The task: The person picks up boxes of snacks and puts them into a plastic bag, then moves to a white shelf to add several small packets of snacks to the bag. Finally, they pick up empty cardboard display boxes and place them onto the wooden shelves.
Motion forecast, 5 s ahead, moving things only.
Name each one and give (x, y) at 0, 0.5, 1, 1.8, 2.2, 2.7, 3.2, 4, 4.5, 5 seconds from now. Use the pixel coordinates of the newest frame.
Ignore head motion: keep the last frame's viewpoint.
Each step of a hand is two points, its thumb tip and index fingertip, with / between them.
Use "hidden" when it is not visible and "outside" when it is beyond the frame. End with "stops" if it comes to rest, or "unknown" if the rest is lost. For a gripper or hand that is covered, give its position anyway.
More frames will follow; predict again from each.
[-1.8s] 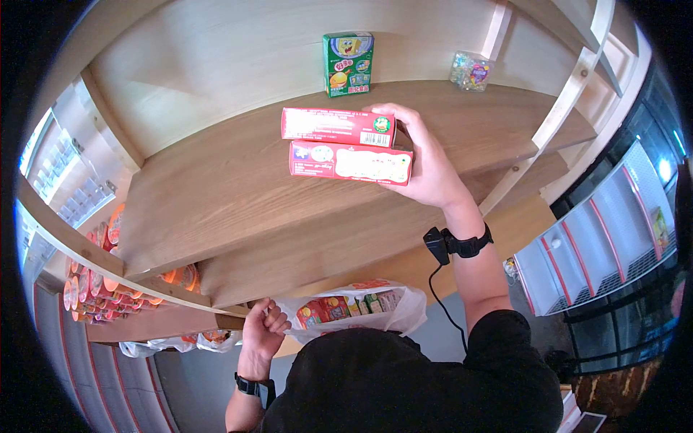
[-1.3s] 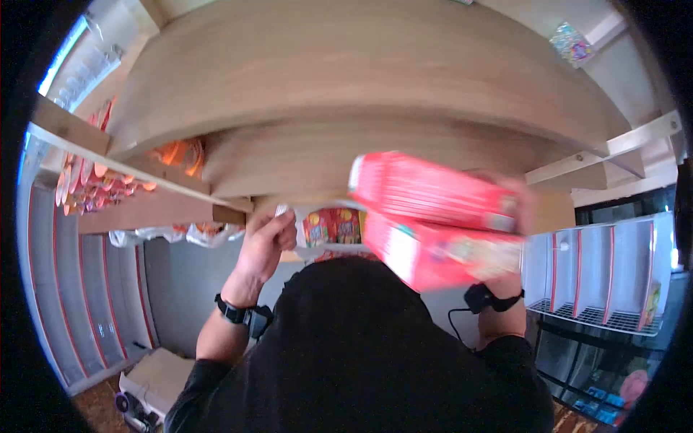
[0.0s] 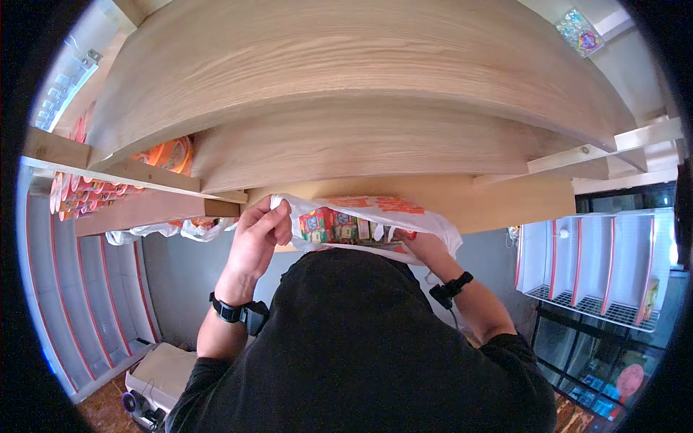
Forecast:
pair of red snack boxes: (403, 235) (402, 238) (403, 241) (409, 249) (406, 258) (408, 255) stops
green cartoon snack box: outside outside outside outside outside outside (494, 2) outside outside (525, 3)
white plastic bag with orange print: (366, 225) (365, 223) (374, 229) (373, 243) (370, 246) (371, 242) stops
left hand: (282, 205)/(288, 211) (282, 201)/(287, 210) (284, 203)/(285, 216) (271, 208)/(276, 215) (266, 215)/(273, 223) (268, 211)/(273, 218) (278, 204)/(283, 209) (274, 205)/(280, 211) stops
right hand: (398, 235)/(407, 230) (394, 245)/(403, 237) (391, 251)/(389, 240) (537, 180)/(525, 143) outside unknown

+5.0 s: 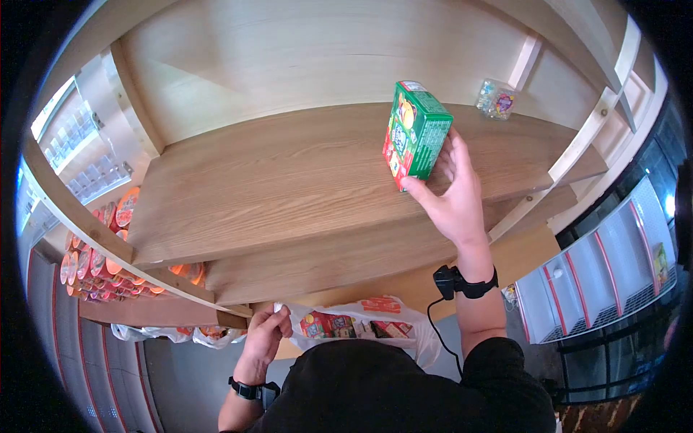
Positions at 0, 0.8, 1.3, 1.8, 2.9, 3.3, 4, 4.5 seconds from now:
green cartoon snack box: (416, 134) (450, 126) (433, 125) (386, 174) stops
right hand: (411, 174)/(443, 124) (466, 155)/(454, 131) (458, 126)/(428, 120) (408, 141)/(391, 148) stops

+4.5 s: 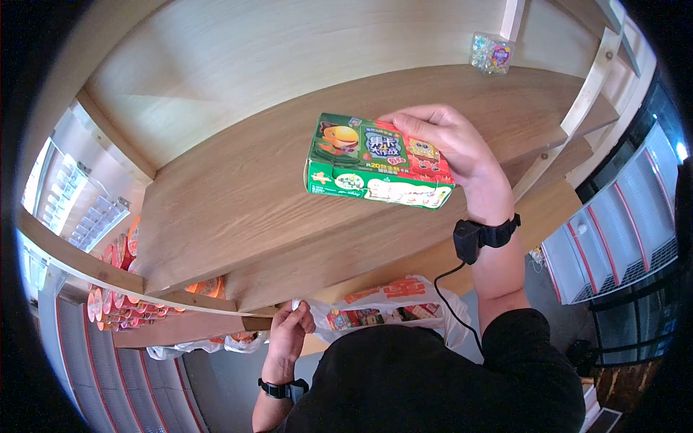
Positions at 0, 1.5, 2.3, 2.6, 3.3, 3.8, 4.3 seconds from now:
pair of red snack boxes: (418, 313) (424, 315) (421, 331) (421, 328) (420, 321) (419, 317) (440, 300)
green cartoon snack box: (379, 161) (376, 164) (402, 232) (361, 341) (359, 325) (360, 326) (383, 312)
white plastic bag with orange print: (386, 309) (391, 309) (381, 329) (353, 355) (377, 349) (387, 324) (410, 307)
left hand: (301, 305)/(306, 310) (305, 309)/(306, 320) (306, 327)/(307, 335) (312, 335)/(316, 339) (306, 346)/(310, 351) (307, 324)/(309, 330) (313, 312)/(315, 313)
right hand: (396, 117)/(377, 127) (400, 119)/(380, 127) (460, 214)/(454, 189) (382, 330)/(379, 320) (399, 327)/(403, 317) (468, 304)/(467, 287) (513, 50)/(506, 31)

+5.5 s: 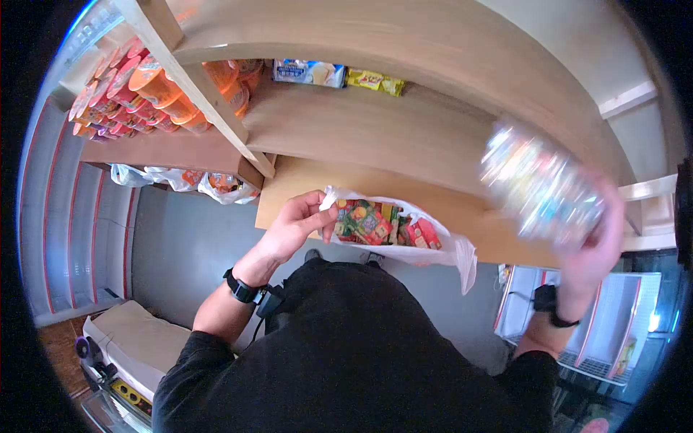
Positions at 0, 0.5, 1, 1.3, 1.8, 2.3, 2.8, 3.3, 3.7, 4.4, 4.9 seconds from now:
pair of red snack boxes: (423, 234) (429, 226) (418, 227) (412, 227) (401, 227) (409, 221) (407, 222) (406, 223) (398, 225) (422, 220) hidden
green cartoon snack box: (362, 222) (380, 218) (399, 215) (385, 207) (355, 213) (354, 206) (368, 189) (352, 209) (347, 211) (367, 205) hidden
clear box of colorful candy: (539, 186) (362, 225) (339, 222) (353, 207) hidden hidden hidden hidden hidden hidden (349, 203)
yellow snack packs: (375, 82) (375, 82) (375, 82) (375, 82) (368, 77) (371, 139) (370, 218) (364, 211) (363, 218) (378, 211) (387, 210)
blue and white snack packs: (309, 73) (309, 73) (309, 73) (309, 73) (309, 73) (309, 73) (309, 73) (309, 73) (301, 72) (392, 163) (384, 218)
white plastic bag with orange print: (394, 229) (397, 227) (404, 206) (393, 209) (382, 223) (384, 213) (392, 204) (380, 216) (374, 216) (385, 211) (402, 210)
left hand: (336, 209)/(337, 216) (350, 217)/(351, 215) (367, 210)/(363, 206) (358, 209)/(354, 204) (347, 217)/(346, 205) (338, 208)/(339, 199) (342, 198)/(343, 190) (339, 206)/(339, 196) (337, 211)/(337, 202) (335, 201)/(336, 193) (337, 187)/(338, 185)
right hand: (543, 218)/(584, 173) (359, 228)/(367, 212) (344, 212)/(345, 202) (379, 229)/(368, 212) (379, 89)/(390, 71) (387, 157)/(396, 139) (388, 235)/(393, 217) (343, 119)/(345, 100) (323, 89)/(330, 70) (409, 202)/(416, 170) (397, 237)/(398, 214)

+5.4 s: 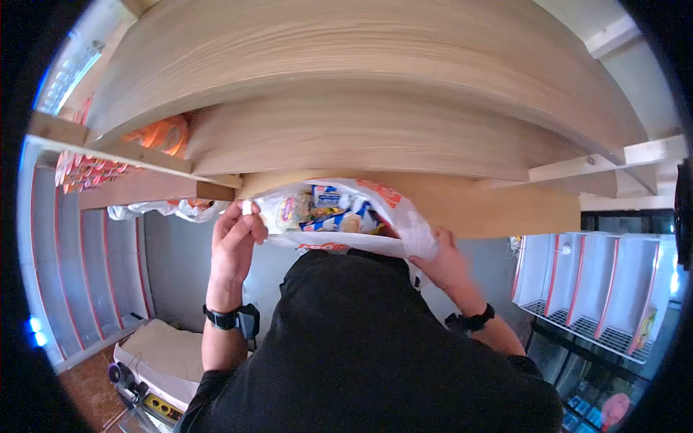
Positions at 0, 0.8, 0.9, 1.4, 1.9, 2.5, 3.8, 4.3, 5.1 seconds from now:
pair of red snack boxes: hidden hidden hidden hidden (528, 343) (586, 265) (608, 249) stops
clear box of colorful candy: (290, 211) hidden hidden hidden (570, 327) hidden hidden hidden hidden
blue and white snack packs: (338, 211) (352, 297) (371, 323) (472, 373) (562, 344) (613, 252) (607, 222) stops
white plastic bag with orange print: (341, 216) (359, 256) (367, 270) (423, 297) (501, 297) (548, 249) (546, 201) (543, 194) (543, 194)
left hand: (250, 216)/(257, 208) (244, 282)/(282, 253) (284, 303)/(321, 275) (502, 359)/(503, 335) (592, 313)/(584, 300) (630, 249)/(617, 237) (601, 205)/(600, 198) (635, 220)/(639, 210) (645, 326)/(648, 329)
right hand: (415, 256)/(438, 227) (423, 343)/(415, 342) (431, 364)/(423, 362) (467, 397)/(466, 394) (555, 368)/(555, 365) (619, 275)/(618, 271) (612, 242)/(607, 242) (616, 264)/(611, 264) (610, 331)/(608, 329)

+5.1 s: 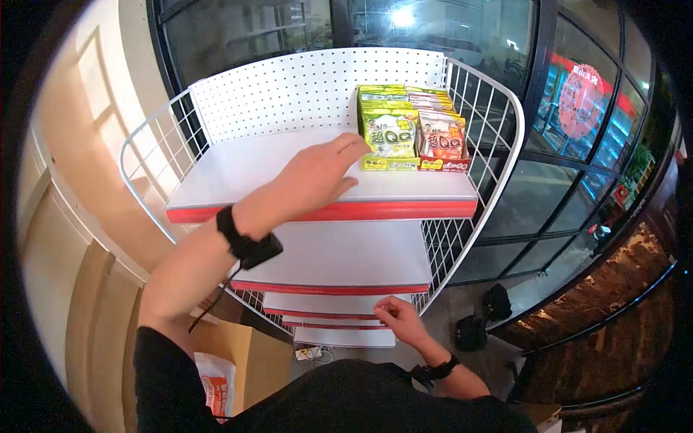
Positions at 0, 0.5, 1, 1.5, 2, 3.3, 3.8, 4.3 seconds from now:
display box of green candy packets: (387, 128) (381, 130) (312, 177) (280, 245) (229, 316) outside outside outside
left hand: (349, 186)/(362, 156) (358, 170)/(361, 160) (268, 250)/(271, 236) (237, 347)/(236, 328) (184, 402)/(156, 372) outside outside outside
right hand: (376, 311)/(376, 309) (376, 292)/(375, 292) (364, 206)/(306, 214) (308, 227)/(269, 240) (215, 306)/(210, 306) (197, 414)/(197, 410) (204, 413)/(201, 409) (199, 401)/(195, 397)

